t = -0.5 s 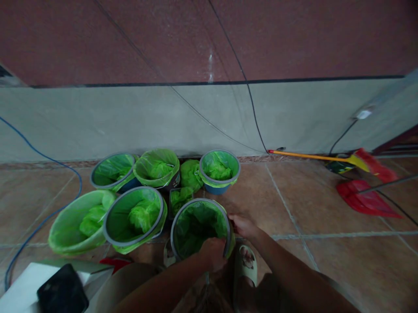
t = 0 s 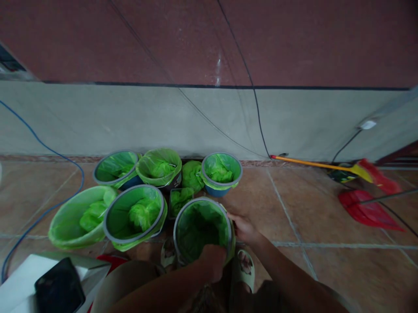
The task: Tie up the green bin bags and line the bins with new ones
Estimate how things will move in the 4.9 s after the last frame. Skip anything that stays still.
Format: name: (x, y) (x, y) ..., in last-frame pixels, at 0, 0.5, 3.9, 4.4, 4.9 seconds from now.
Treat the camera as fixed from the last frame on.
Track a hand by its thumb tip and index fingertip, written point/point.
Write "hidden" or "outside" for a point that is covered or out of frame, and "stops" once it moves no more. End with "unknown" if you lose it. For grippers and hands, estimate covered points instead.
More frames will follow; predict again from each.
round bin with grey rim and green liner: (203, 232) (208, 220) (206, 228) (205, 237) (204, 245)
left hand: (216, 269)/(219, 262) (205, 250)/(207, 251) (216, 273)/(219, 270) unknown
right hand: (225, 214)/(224, 216) (231, 209)/(230, 212) (232, 214)/(232, 218) (229, 215)/(229, 219) (222, 217)/(222, 218)

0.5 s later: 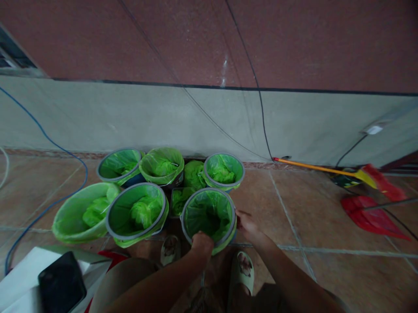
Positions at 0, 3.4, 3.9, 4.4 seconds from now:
round bin with grey rim and green liner: (209, 220) (207, 228) (206, 237) (205, 245)
left hand: (205, 250)/(207, 251) (216, 273)/(219, 270) unknown
right hand: (233, 210)/(232, 213) (233, 215)/(233, 219) (230, 216)/(230, 220) (223, 218)/(223, 219)

